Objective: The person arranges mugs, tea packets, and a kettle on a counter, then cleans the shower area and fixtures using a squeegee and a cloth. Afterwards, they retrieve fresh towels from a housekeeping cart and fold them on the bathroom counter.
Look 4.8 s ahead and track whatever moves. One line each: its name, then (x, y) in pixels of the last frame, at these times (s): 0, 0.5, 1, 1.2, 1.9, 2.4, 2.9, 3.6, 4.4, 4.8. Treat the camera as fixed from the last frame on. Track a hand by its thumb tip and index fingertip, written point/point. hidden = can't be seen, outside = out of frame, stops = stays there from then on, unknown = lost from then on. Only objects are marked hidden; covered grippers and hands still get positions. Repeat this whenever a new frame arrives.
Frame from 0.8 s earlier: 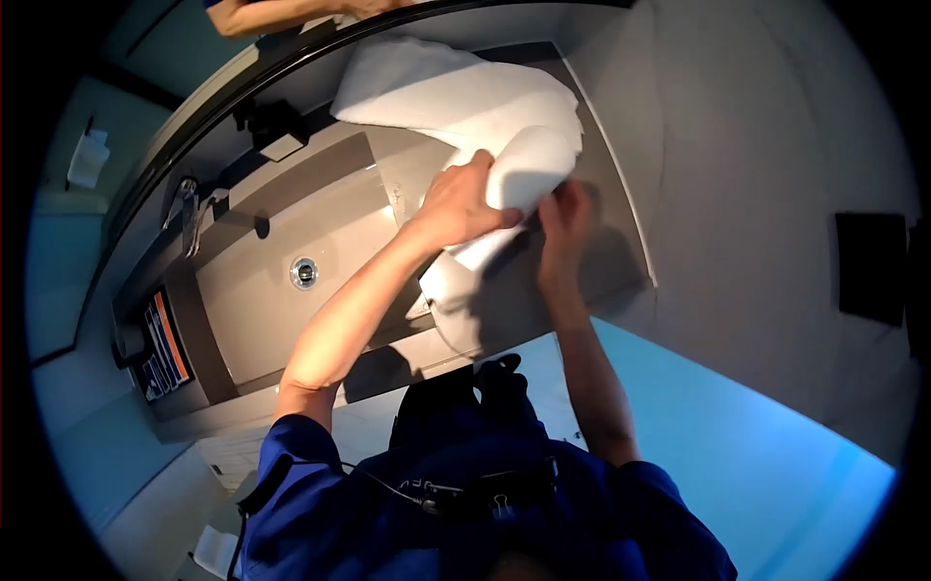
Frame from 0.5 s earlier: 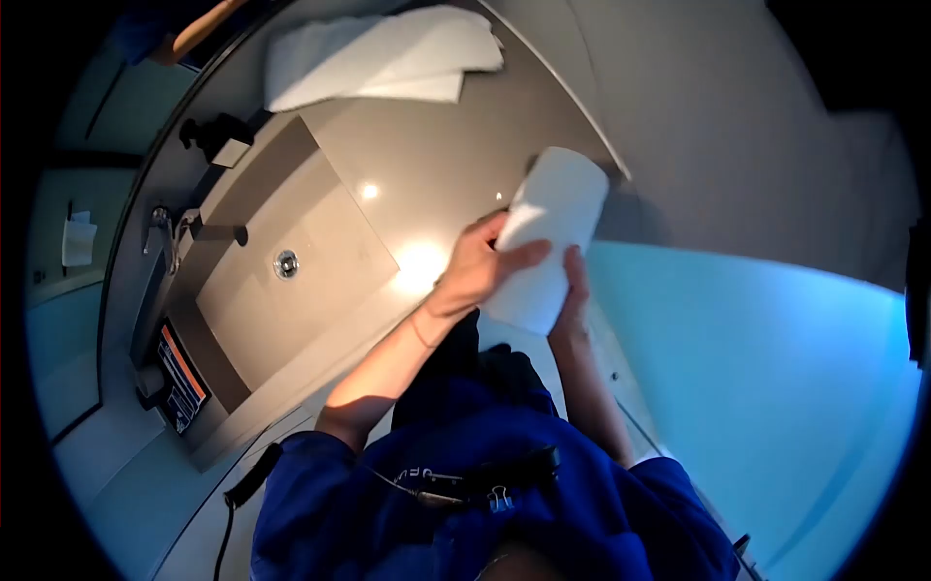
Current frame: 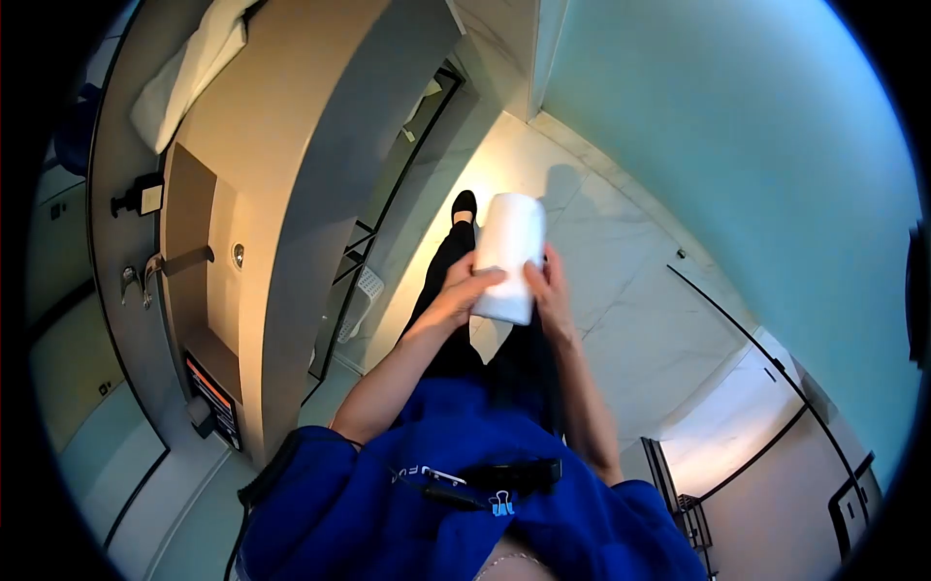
rolled white towel: (509, 257) hidden hidden hidden (356, 218) stops
white hand towel: (189, 70) (189, 70) (192, 70) (203, 92) (526, 510) (529, 389) (465, 360) (463, 308) hidden hidden
left hand: (503, 274)/(500, 251) (363, 198)/(363, 201) (379, 265)/(390, 241) (186, 179)/(157, 170) (508, 534)/(578, 469) (433, 437)/(424, 407) (422, 392)/(408, 403) (338, 356)/(318, 348) unknown
right hand: (528, 266)/(537, 246) (531, 284)/(538, 272) (233, 23)/(205, 37) (202, 95)/(199, 88) (580, 514)/(549, 397) (697, 383)/(708, 283) (470, 390)/(493, 223) (686, 237)/(698, 130) unknown

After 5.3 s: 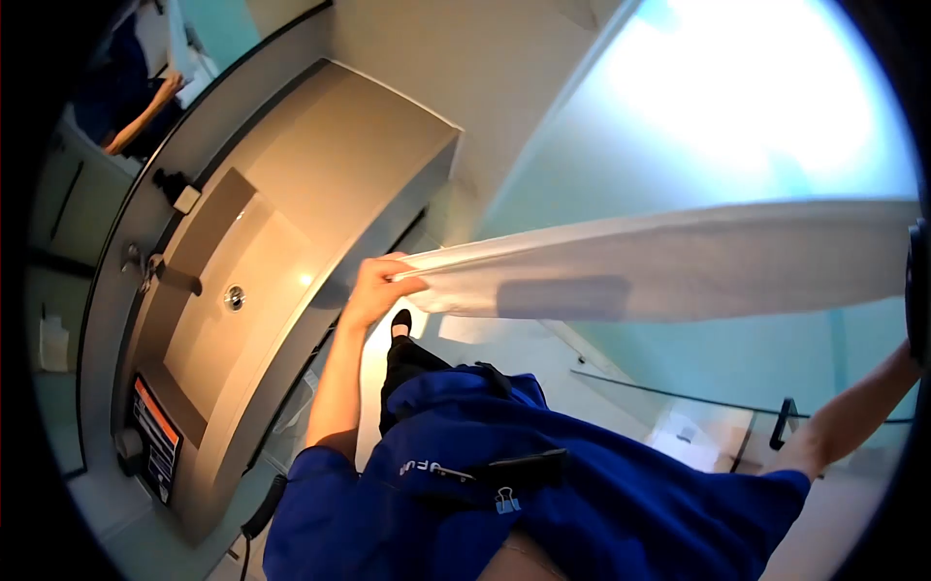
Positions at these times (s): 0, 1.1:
white hand towel: (640, 269) (354, 134)
left hand: (395, 284)/(396, 277) (379, 116)/(393, 128)

